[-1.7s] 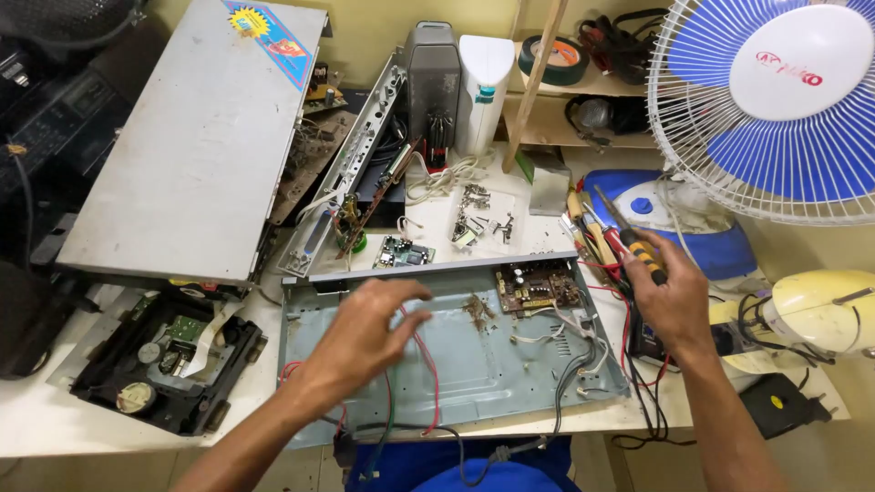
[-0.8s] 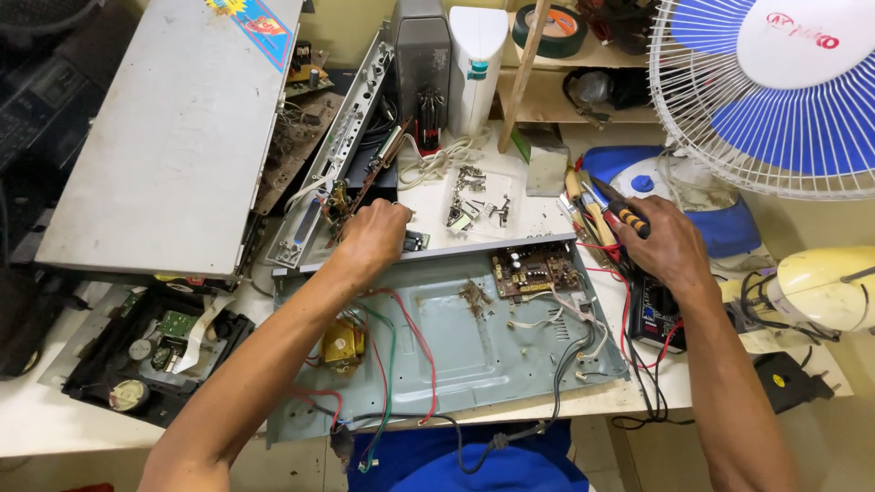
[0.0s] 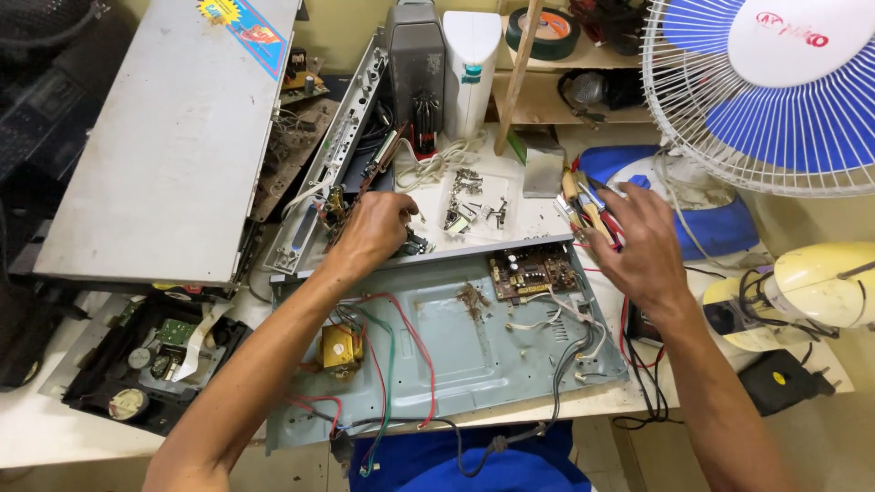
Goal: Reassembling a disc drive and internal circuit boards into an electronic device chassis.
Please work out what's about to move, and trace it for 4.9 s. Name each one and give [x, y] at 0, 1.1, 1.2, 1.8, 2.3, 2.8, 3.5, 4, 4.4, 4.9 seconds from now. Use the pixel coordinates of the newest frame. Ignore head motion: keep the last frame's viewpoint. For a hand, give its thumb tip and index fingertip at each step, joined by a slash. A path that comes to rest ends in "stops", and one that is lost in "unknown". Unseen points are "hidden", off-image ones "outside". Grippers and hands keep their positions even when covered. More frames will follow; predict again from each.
small green circuit board: [413, 243] [404, 227] [405, 223] [431, 235] [482, 287] [497, 310] [533, 319] stops
left hand: [403, 218]/[417, 215] [377, 231]/[405, 181] [374, 223]/[404, 173] [420, 228]/[428, 195] [457, 286]/[452, 256] [474, 321]/[465, 286] [516, 332]/[498, 299] [521, 331]/[504, 302] stops
right hand: [588, 234]/[600, 192] [411, 230]/[414, 219] [410, 223]/[415, 211] [439, 225]/[439, 214] [535, 295]/[528, 275] [547, 335]/[539, 315] [596, 341]/[574, 341] [582, 354]/[576, 349] [571, 350]/[575, 331] [561, 351]/[557, 287]

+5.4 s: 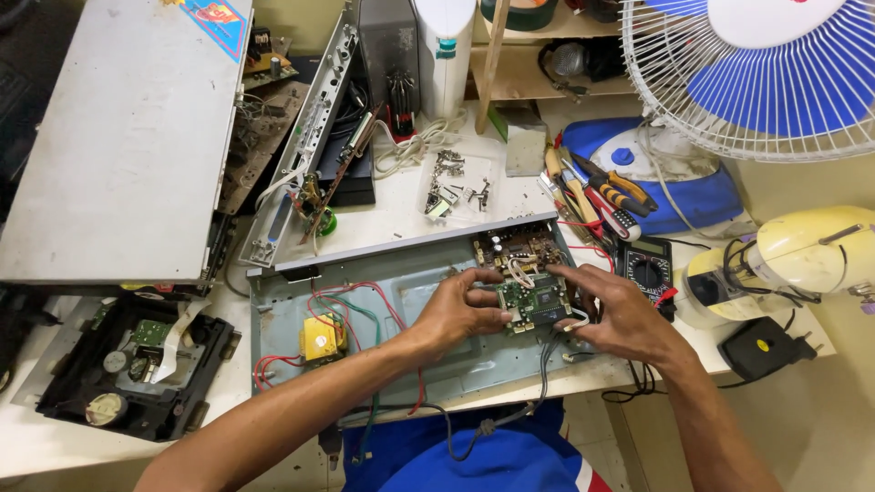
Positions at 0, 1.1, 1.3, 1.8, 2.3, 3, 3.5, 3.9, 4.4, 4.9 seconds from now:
small green circuit board: [535, 302] [539, 296] [538, 293] [540, 289] [541, 288] [543, 285] [543, 281] [550, 273] stops
left hand: [509, 318]/[499, 280] [500, 328]/[502, 279] [500, 330]/[505, 293] [511, 339]/[515, 327] [481, 342]/[493, 322] [472, 350]/[483, 331] [451, 365]/[460, 345] [323, 345]/[331, 328] [283, 332]/[278, 306] [429, 322]/[429, 285]
right hand: [555, 329]/[546, 266] [561, 321]/[556, 263] [559, 321]/[555, 263] [559, 323]/[555, 261] [561, 323]/[556, 262] [560, 321]/[559, 259] [564, 318]/[567, 258] [566, 310]/[569, 248] [565, 312]/[570, 251] [557, 317]/[584, 268]

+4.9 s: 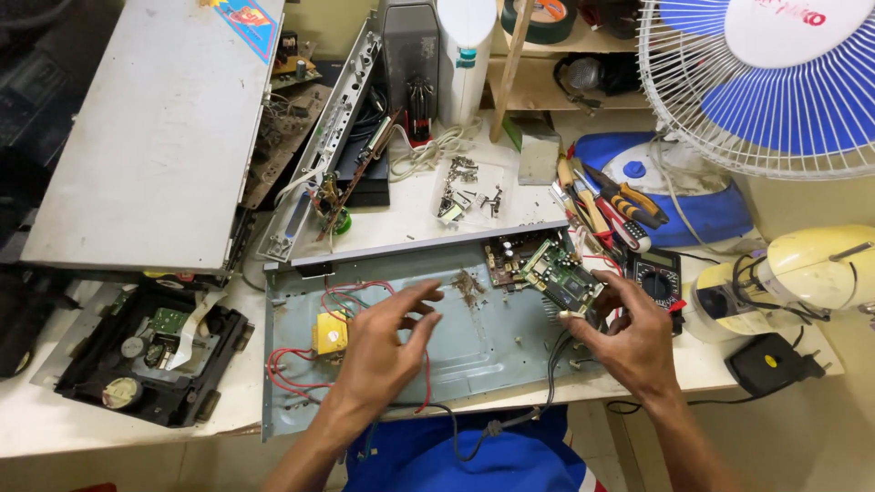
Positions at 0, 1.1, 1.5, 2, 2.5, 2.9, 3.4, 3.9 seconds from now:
small green circuit board: [562, 279] [539, 316] [537, 316] [536, 318] [535, 318] [535, 319] [530, 315] [496, 285]
left hand: [439, 317]/[441, 281] [517, 327]/[507, 289] [520, 315]/[504, 297] [514, 314]/[503, 305] [513, 316]/[500, 310] [513, 316]/[498, 311] [505, 313]/[490, 306] [468, 301]/[455, 288]
right hand: [564, 320]/[592, 273] [523, 365]/[582, 323] [528, 369]/[574, 318] [542, 373]/[567, 313] [552, 363]/[567, 310] [553, 363]/[566, 310] [553, 358]/[561, 306] [576, 314]/[571, 274]

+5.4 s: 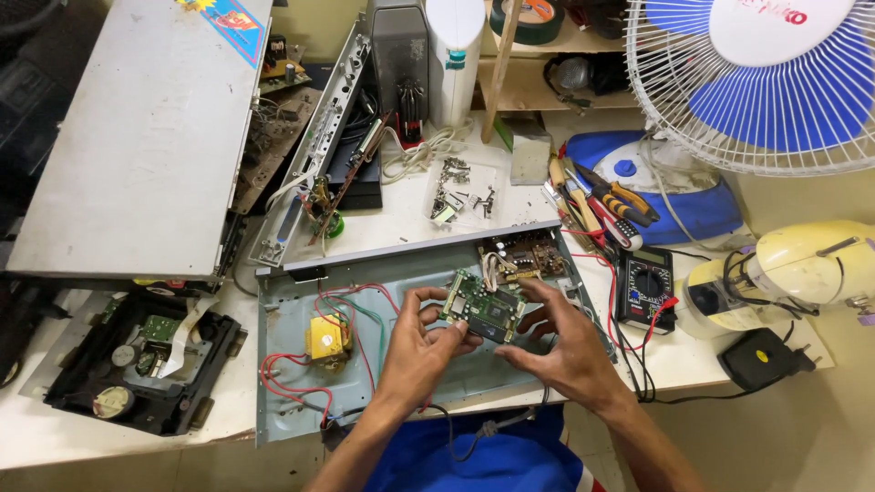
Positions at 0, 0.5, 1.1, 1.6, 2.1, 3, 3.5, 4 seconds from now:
small green circuit board: [484, 306] [489, 305] [503, 214] [528, 177] [538, 173] [537, 176] [534, 177] [538, 187]
left hand: [465, 322]/[449, 300] [453, 348]/[444, 313] [292, 369]/[294, 355] [292, 372]/[272, 337] [291, 365]/[258, 324] [281, 357]/[231, 310] [208, 340]/[156, 309] [124, 301]/[72, 282]
right hand: [498, 356]/[521, 279] [498, 348]/[512, 279] [509, 252]/[523, 191] [529, 208]/[549, 157] [536, 202]/[560, 157] [533, 199]/[559, 157] [524, 200]/[550, 155] [524, 206]/[561, 185]

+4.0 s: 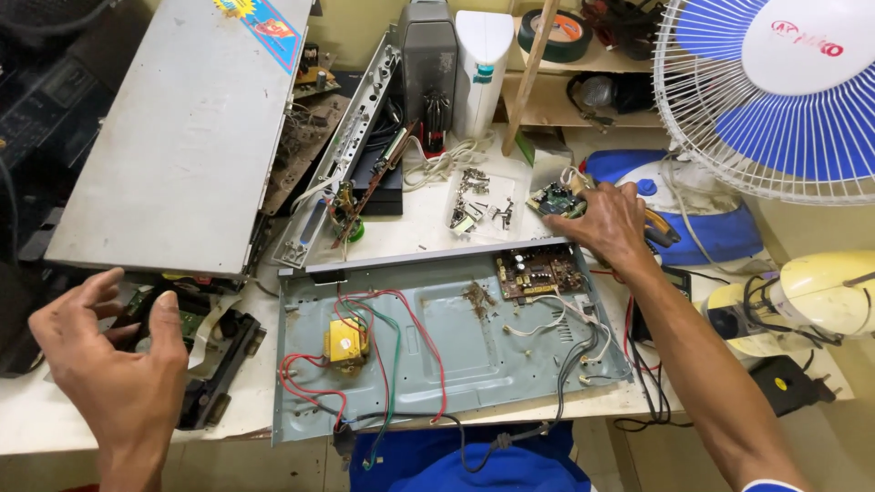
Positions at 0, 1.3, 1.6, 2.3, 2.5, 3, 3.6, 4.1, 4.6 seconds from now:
small green circuit board: [559, 202] [592, 191] [559, 188] [568, 210] [564, 209] [558, 212] [555, 213] [550, 205] [557, 200]
left hand: [162, 295]/[116, 275] [117, 262]/[65, 239] [117, 246]/[60, 222] [132, 226]/[65, 199] [133, 232]/[65, 203] [264, 223]/[233, 186] [354, 228]/[335, 178] [362, 220]/[340, 192] [360, 214]/[352, 199]
right hand: [545, 220]/[582, 201] [584, 216]/[615, 179] [553, 213]/[580, 176] [557, 228]/[594, 214] [551, 228]/[591, 212] [547, 231]/[589, 228] [563, 215]/[573, 207] [531, 231]/[532, 225] [529, 235]/[530, 232]

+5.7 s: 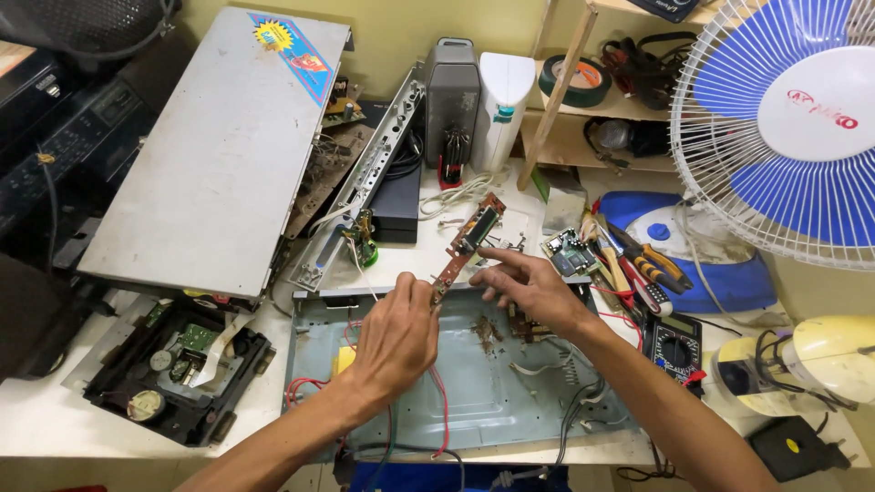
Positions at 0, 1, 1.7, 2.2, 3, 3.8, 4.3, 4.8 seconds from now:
long narrow brown circuit board: [465, 249] [473, 242] [466, 248] [466, 250] [455, 245] [435, 252] stops
black disc drive mechanism: [178, 368] [178, 368] [178, 368] [178, 368] [178, 368] [178, 368] [178, 368] [162, 376]
left hand: [434, 309]/[429, 306] [441, 322]/[456, 308] [441, 333]/[453, 310] [437, 346]/[455, 307] [356, 347]/[345, 301] [93, 306]/[42, 282] [190, 387]/[162, 375] [240, 400]/[219, 387]
right hand: [485, 271]/[477, 251] [462, 270]/[487, 242] [460, 268]/[484, 232] [458, 273]/[466, 220] [452, 262]/[447, 218] [437, 264]/[426, 229] [437, 266]/[427, 230] [439, 262]/[433, 238]

